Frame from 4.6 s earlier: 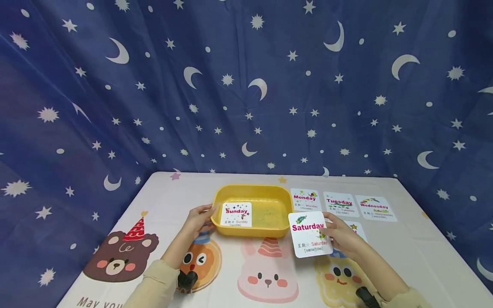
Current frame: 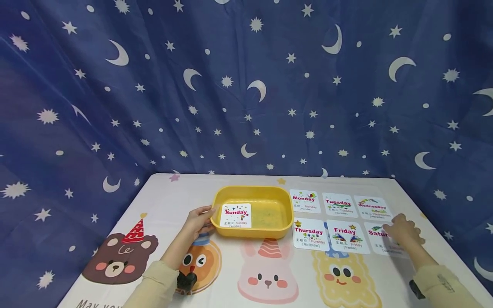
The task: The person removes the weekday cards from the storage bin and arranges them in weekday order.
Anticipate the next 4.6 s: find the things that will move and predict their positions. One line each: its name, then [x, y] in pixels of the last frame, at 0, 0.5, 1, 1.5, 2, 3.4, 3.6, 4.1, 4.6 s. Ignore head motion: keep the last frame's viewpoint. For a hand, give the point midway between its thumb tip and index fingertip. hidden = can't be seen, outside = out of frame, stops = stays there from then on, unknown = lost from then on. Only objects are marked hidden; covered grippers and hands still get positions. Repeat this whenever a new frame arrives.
right hand: [389, 224] [366, 212] [333, 205] [307, 199] [281, 200] [250, 209] [249, 209] [240, 211] [243, 209]

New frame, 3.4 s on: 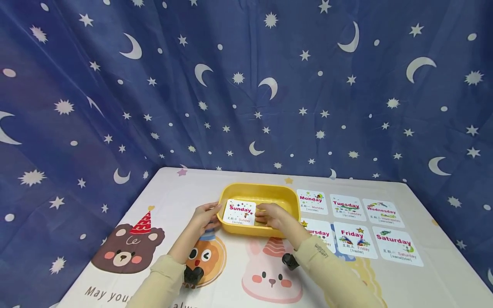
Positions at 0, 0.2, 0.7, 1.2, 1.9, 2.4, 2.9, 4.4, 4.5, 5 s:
Sunday card: [240, 213] [240, 212] [241, 211] [242, 209] [251, 205] [264, 209] [282, 221] [323, 269] [323, 271] [323, 275]
right hand: [256, 207] [255, 207] [246, 209] [249, 207] [264, 203] [277, 205] [291, 214] [330, 255] [330, 257] [330, 261]

